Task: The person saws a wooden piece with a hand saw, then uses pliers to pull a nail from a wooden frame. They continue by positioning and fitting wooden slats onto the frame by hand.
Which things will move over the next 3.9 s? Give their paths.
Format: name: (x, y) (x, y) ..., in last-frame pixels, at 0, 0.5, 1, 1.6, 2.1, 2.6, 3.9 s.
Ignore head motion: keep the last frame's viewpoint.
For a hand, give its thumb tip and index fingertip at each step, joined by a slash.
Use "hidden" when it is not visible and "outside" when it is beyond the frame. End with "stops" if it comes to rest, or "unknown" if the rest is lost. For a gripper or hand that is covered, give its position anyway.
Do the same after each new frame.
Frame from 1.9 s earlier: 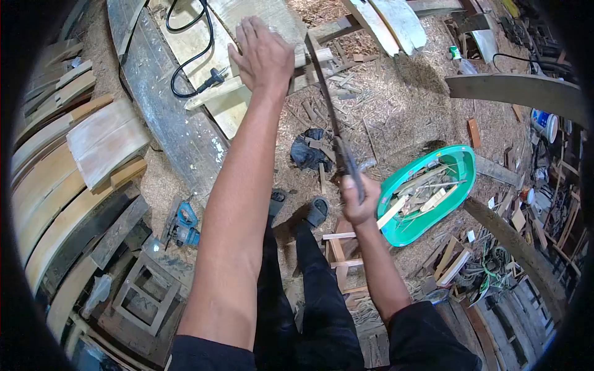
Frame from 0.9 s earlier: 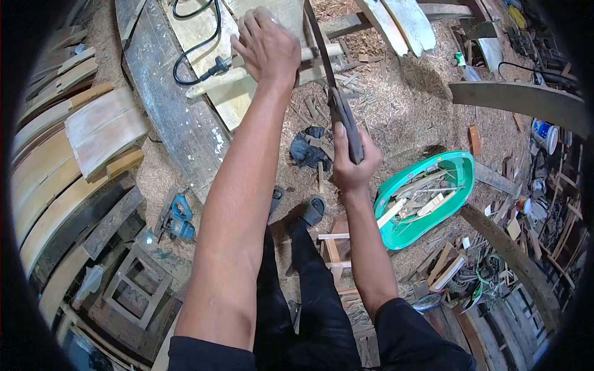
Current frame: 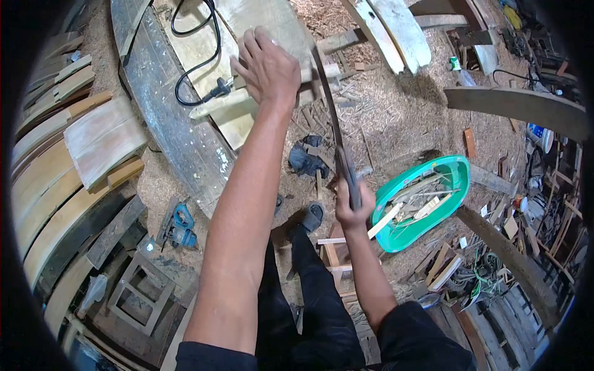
hand saw: (336, 132) (337, 127) (338, 119) (353, 116) (353, 101) (349, 106) (359, 127)
pale wooden slat: (249, 95) (249, 94) (251, 92) (273, 90) stops
left hand: (277, 45)/(262, 29) (277, 43)/(263, 28) (289, 46)/(281, 44) (299, 37)/(275, 23) (301, 36)/(277, 18) stops
right hand: (341, 177)/(344, 189) (342, 173)/(344, 173) (343, 166)/(348, 174) (356, 159)/(362, 173) (363, 142)/(365, 155) (362, 155)/(360, 163) (370, 177)/(371, 190)

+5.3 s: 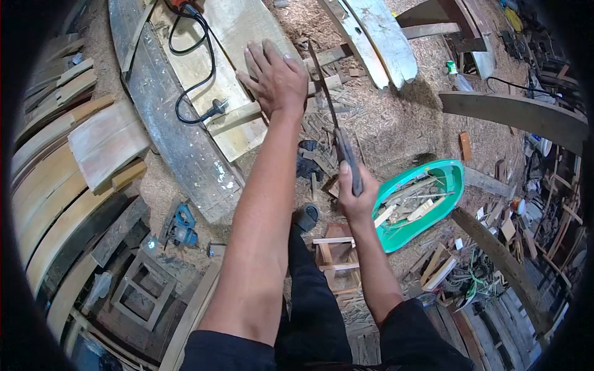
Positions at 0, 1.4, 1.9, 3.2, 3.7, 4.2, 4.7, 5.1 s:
hand saw: (335, 122) (344, 157) (340, 135) (329, 101) (328, 102) (333, 117) (340, 147) (341, 147)
right hand: (342, 171)/(345, 181) (345, 195)/(348, 201) (344, 175)/(347, 186) (339, 143)/(344, 158) (333, 141)/(337, 152) (339, 161)/(340, 169) (343, 188)/(344, 199) (345, 197)/(347, 203)

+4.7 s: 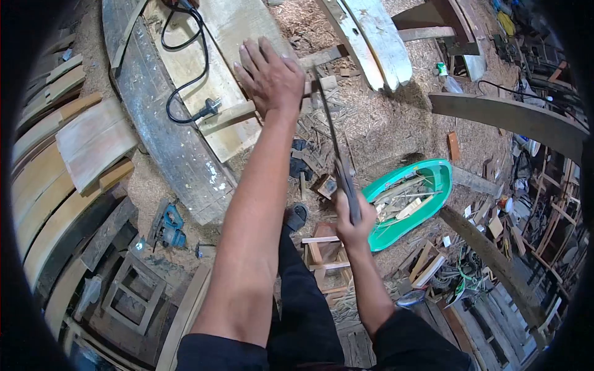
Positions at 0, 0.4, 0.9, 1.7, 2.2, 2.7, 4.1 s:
hand saw: (336, 148) (337, 149) (341, 158) (339, 159) (339, 145) (331, 122) (324, 116)
right hand: (339, 190)/(340, 200) (340, 198)/(342, 204) (346, 199)/(349, 209) (341, 204)/(345, 216) (344, 194)/(349, 203) (339, 168)/(343, 180) (321, 159)/(316, 175)

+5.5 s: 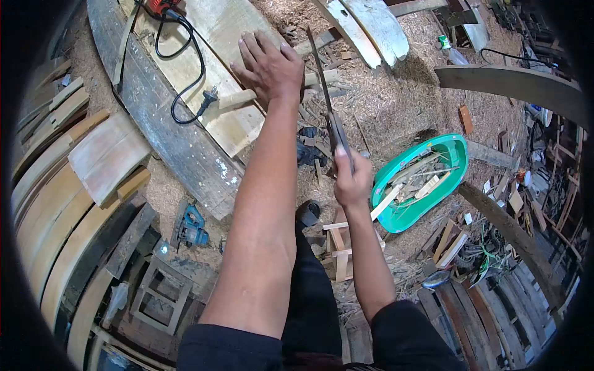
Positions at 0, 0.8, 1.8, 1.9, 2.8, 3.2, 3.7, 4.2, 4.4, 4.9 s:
hand saw: (329, 104) (327, 110) (330, 149) (332, 134) (360, 142) (335, 142) (324, 98) (324, 97) (332, 143) (327, 112)
right hand: (339, 159)/(337, 174) (334, 155)/(332, 167) (334, 195)/(330, 205) (336, 179)/(333, 191) (356, 188)/(350, 202) (333, 182)/(334, 193) (332, 144)/(331, 160) (334, 136)/(331, 153) (336, 192)/(332, 202) (335, 158)/(331, 170)

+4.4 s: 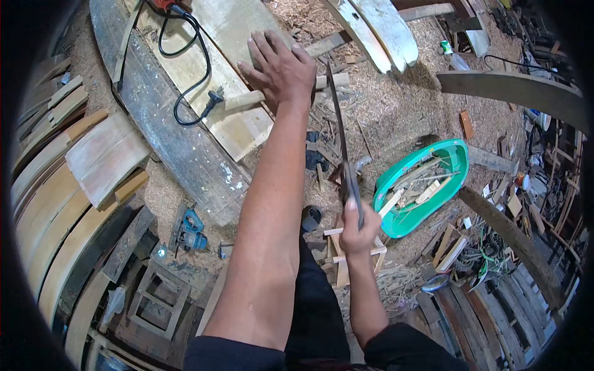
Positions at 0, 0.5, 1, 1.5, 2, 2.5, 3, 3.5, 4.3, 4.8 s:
hand saw: (343, 148) (339, 117) (337, 102) (339, 113) (345, 149) (343, 129) (339, 94) (336, 84) (337, 87) (346, 105)
right hand: (347, 199)/(343, 209) (347, 164)/(343, 176) (347, 148)/(343, 165) (347, 158)/(342, 174) (350, 201)/(347, 210) (353, 178)/(347, 191) (353, 134)/(350, 155) (350, 122)/(349, 144) (353, 128)/(351, 146) (364, 148)/(363, 168)

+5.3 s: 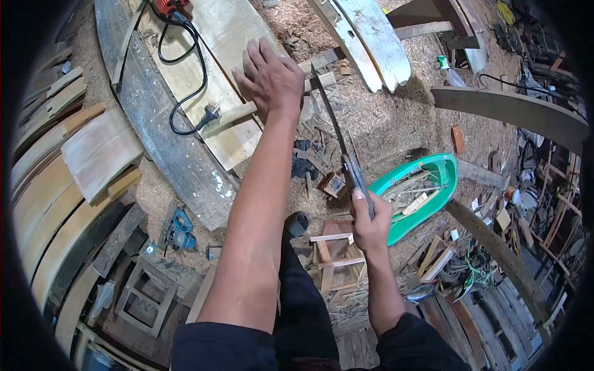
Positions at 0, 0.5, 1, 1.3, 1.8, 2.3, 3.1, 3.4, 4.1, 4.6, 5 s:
hand saw: (343, 147) (338, 129) (324, 101) (339, 143) (340, 143) (333, 145) (479, 267) (442, 331) (335, 354) (327, 351) (314, 328)
pale wooden slat: (258, 106) (258, 105) (257, 104) (257, 103) (255, 106) (249, 118) (364, 285) (357, 293) (321, 342) (320, 336) (295, 320)
left hand: (283, 60)/(262, 41) (282, 54)/(261, 36) (281, 57)/(262, 39) (282, 56)/(263, 39) (284, 56)/(265, 39) (311, 101)/(313, 85) (407, 273)/(420, 250) (411, 261)/(410, 254) (342, 324)/(343, 321) (326, 322)/(329, 318) (291, 319)/(290, 316)
right hand: (355, 187)/(352, 204) (355, 167)/(353, 185) (342, 138)/(341, 158) (355, 188)/(353, 210) (341, 185)/(340, 198) (333, 195)/(329, 210) (431, 291)/(425, 283) (413, 337)/(410, 330) (320, 356)/(320, 352) (315, 348)/(312, 347) (306, 325)/(303, 324)

